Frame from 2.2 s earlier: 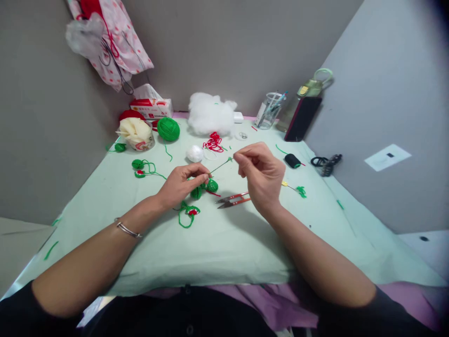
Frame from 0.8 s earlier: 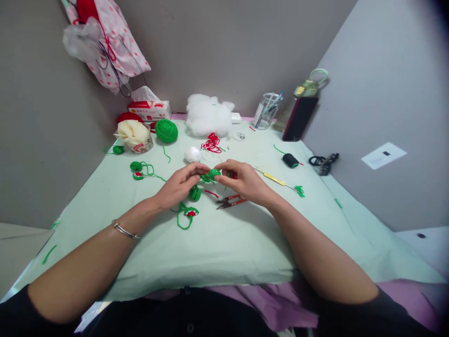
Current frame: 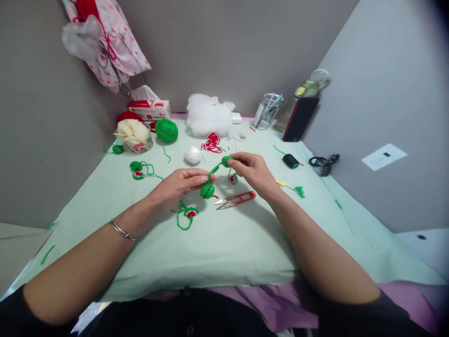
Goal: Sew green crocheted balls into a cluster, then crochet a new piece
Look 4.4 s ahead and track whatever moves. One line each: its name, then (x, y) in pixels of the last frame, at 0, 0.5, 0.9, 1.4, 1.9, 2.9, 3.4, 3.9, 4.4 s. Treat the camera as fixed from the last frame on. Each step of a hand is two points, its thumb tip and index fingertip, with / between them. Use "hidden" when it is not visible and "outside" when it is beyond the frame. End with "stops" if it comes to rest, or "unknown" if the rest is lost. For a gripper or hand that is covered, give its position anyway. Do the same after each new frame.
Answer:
green crocheted ball cluster: (213, 179) (215, 172) (218, 177) (210, 190) (210, 186) (233, 170) (224, 185) (222, 188) (210, 192)
metal yarn needle: hidden hidden hidden hidden hidden (250, 146) (230, 159) stops
left hand: (212, 177)/(216, 180) (212, 174)/(213, 177) (217, 183)/(224, 181) (215, 183)/(219, 176) (213, 179)/(214, 176) (205, 170)/(206, 178) (214, 178)/(213, 166) (220, 190)/(222, 191) (218, 183)/(222, 184)
right hand: (227, 160)/(225, 163) (234, 152)/(231, 157) (233, 151)/(233, 159) (236, 159)/(227, 154) (226, 162)/(226, 156) (245, 158)/(245, 162) (231, 172)/(231, 176) (230, 168)/(229, 171) (228, 165)/(230, 168)

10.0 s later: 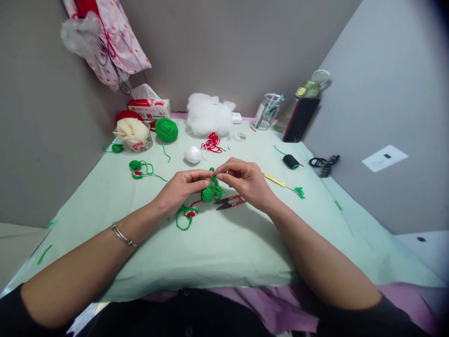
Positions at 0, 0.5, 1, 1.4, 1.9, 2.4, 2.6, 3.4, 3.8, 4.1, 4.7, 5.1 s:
green crocheted ball cluster: (211, 191) (208, 187) (205, 186) (207, 190) (204, 196) (204, 204) (207, 207) (202, 184) stops
metal yarn needle: (215, 174) (211, 174) (211, 175) (213, 179) (211, 180) (230, 177) (235, 171) (237, 142) (217, 162) (211, 171) stops
left hand: (215, 182)/(217, 176) (213, 176)/(216, 173) (211, 171)/(206, 169) (213, 175)/(209, 178) (216, 183)/(209, 178) (223, 196)/(218, 192) (223, 197)/(218, 195) (211, 171)/(210, 174) (206, 167)/(202, 167) (205, 164)/(202, 166) (203, 162)/(199, 164) (204, 164)/(205, 167)
right hand: (217, 176)/(215, 178) (213, 176)/(209, 175) (213, 174)/(222, 182) (221, 162)/(215, 166) (212, 181)/(211, 181) (227, 160)/(229, 166) (232, 158)/(234, 161) (239, 153)/(237, 151) (222, 168)/(223, 168) (216, 175)/(213, 177) stops

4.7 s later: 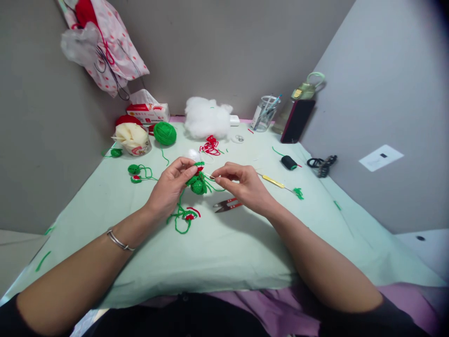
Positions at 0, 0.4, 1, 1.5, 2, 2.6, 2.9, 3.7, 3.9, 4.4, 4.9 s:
green crocheted ball cluster: (198, 183) (199, 186) (202, 191) (204, 199) (207, 203) (202, 187) (201, 185) (205, 190) (204, 192) (199, 196) (204, 207)
metal yarn needle: (208, 176) (207, 175) (211, 177) (206, 182) (235, 155) (213, 177) (212, 178) (210, 179) (211, 177) (210, 171) (226, 173)
left hand: (200, 165)/(196, 167) (201, 168)/(202, 170) (207, 174)/(205, 173) (211, 180)/(206, 182) (218, 186)/(210, 187) (203, 171)/(202, 169) (202, 170)/(199, 167) (209, 178)/(203, 176) (210, 180)/(207, 178) (213, 185)/(211, 186) (220, 194)/(216, 194)
right hand: (216, 178)/(210, 181) (216, 177)/(211, 180) (212, 178)/(214, 179) (211, 182)/(208, 189) (232, 156)/(235, 162) (219, 176)/(218, 182) (219, 180)/(217, 186) (211, 180)/(213, 184) (210, 182)/(212, 183) (213, 178)/(212, 181) (222, 163)/(227, 171)

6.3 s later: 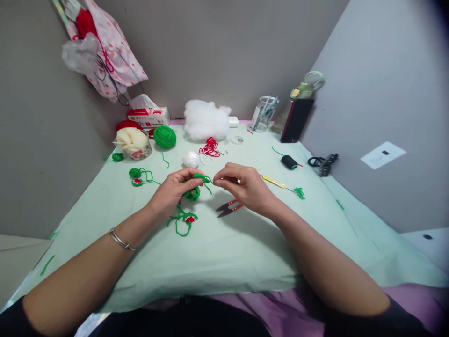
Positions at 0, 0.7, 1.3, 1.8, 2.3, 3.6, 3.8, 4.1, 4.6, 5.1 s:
green crocheted ball cluster: (194, 189) (193, 189) (199, 204) (199, 208) (192, 205) (190, 197) (192, 199) (195, 204) (195, 207) (196, 209)
metal yarn needle: (212, 182) (210, 181) (211, 184) (222, 173) (240, 163) hidden hidden hidden hidden hidden
red thread snips: (230, 207) (230, 207) (230, 207) (230, 207) (230, 207) (227, 185) (219, 186) (215, 187) (217, 187) (219, 188)
left hand: (206, 179)/(204, 178) (206, 177)/(205, 177) (216, 195)/(209, 201) (218, 197)/(217, 197) (210, 189)/(206, 192) (200, 172)/(196, 175) (203, 174)/(199, 174) (206, 177)/(203, 178) (210, 182)/(208, 183) (209, 181)/(207, 183)
right hand: (216, 181)/(214, 187) (214, 185)/(207, 175) (210, 188)/(213, 191) (222, 168)/(229, 173) (240, 155)/(245, 160) (222, 182)/(222, 195) (215, 186)/(216, 197) (212, 188)/(210, 196) (212, 190)/(214, 199) (213, 193)/(216, 198)

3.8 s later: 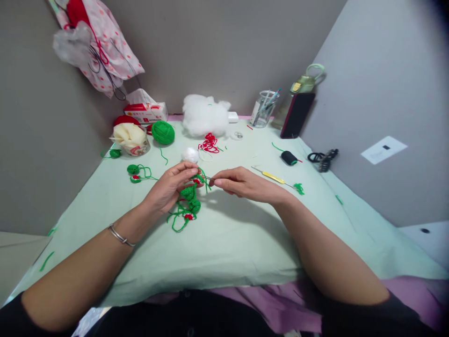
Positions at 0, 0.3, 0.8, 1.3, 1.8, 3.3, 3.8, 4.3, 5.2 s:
green crocheted ball cluster: (191, 195) (193, 200) (194, 202) (195, 204) (190, 207) (252, 153) (252, 154) (252, 155) (260, 149)
red thread snips: (218, 182) (214, 182) (216, 183) (218, 183) (220, 179) (274, 134) (279, 131) (281, 130) (283, 152)
green crocheted ball with watermelon slice: (133, 172) (133, 172) (133, 172) (133, 172) (133, 172) (131, 170) (190, 185) (211, 209) (257, 181)
crocheted watermelon slice with yarn tail: (188, 216) (188, 216) (188, 216) (188, 216) (188, 216) (188, 216) (188, 216) (188, 216) (250, 212)
left hand: (201, 169)/(198, 169) (205, 173)/(202, 174) (209, 177)/(207, 179) (208, 177)/(206, 178) (200, 169)/(195, 171) (176, 166)/(180, 165) (153, 161)/(158, 157) (138, 163)/(136, 166) (273, 192)/(268, 169)
right hand: (214, 181)/(215, 193) (211, 183)/(209, 192) (211, 186)/(214, 195) (212, 188)/(215, 194) (213, 193)/(214, 192) (257, 130)/(256, 140) (265, 126)/(263, 140) (264, 125)/(266, 142) (278, 117)/(274, 138)

